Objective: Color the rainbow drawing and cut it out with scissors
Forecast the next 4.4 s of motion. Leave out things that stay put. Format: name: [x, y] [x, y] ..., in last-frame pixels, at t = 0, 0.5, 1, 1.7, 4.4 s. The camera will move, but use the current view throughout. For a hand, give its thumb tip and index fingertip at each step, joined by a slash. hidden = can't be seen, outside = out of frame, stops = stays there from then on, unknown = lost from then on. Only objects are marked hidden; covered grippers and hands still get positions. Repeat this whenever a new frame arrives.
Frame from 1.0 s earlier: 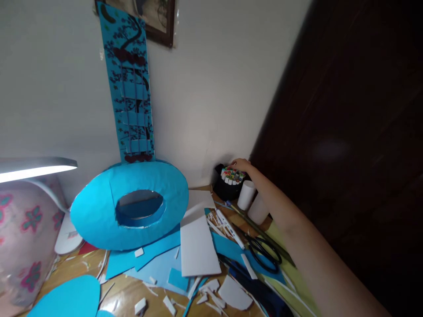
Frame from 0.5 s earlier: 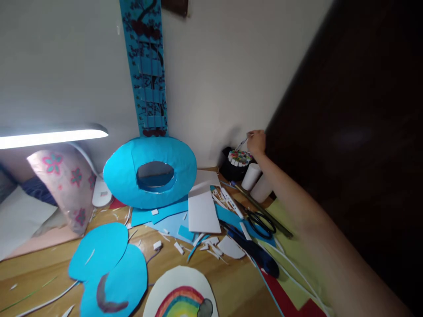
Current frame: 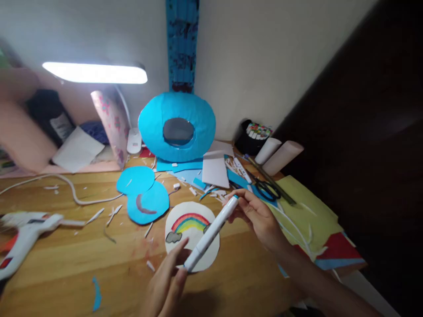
white marker with teal end: [211, 233] [213, 257] [215, 264] [211, 271] [243, 243]
white cap of teal marker: [191, 262] [179, 279] [181, 282] [192, 316] outside
left hand: [181, 267]/[188, 242] [195, 289]/[183, 253] [187, 286]/[192, 270] outside/[203, 313] outside
right hand: [240, 199]/[231, 200] [201, 268]/[195, 262] [206, 279]/[197, 264] [208, 289]/[200, 286] [219, 237]/[211, 229]

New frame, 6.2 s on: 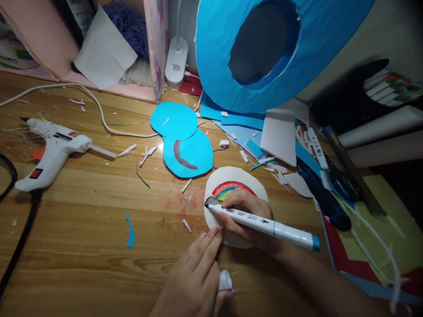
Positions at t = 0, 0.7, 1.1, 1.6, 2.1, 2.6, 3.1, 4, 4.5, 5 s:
left hand: [229, 280]/[222, 261] [229, 279]/[221, 261] [227, 279]/[222, 261] [227, 279]/[222, 262] [226, 279]/[221, 261] [226, 279]/[222, 260] [230, 281]/[223, 260] [221, 275]/[223, 259] stops

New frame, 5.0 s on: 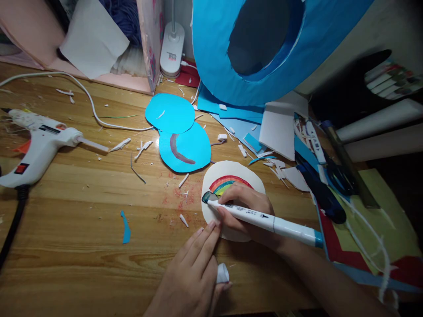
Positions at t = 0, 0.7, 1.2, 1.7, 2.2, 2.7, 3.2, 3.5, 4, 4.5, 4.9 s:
right hand: [217, 207]/[221, 208] [216, 207]/[220, 209] [217, 206]/[222, 209] [217, 202]/[222, 207] [217, 201]/[222, 206] [216, 203]/[221, 206] [215, 204]/[219, 207] [218, 200]/[221, 204] [222, 197]/[224, 204] [223, 197]/[226, 206] [225, 196]/[227, 205]

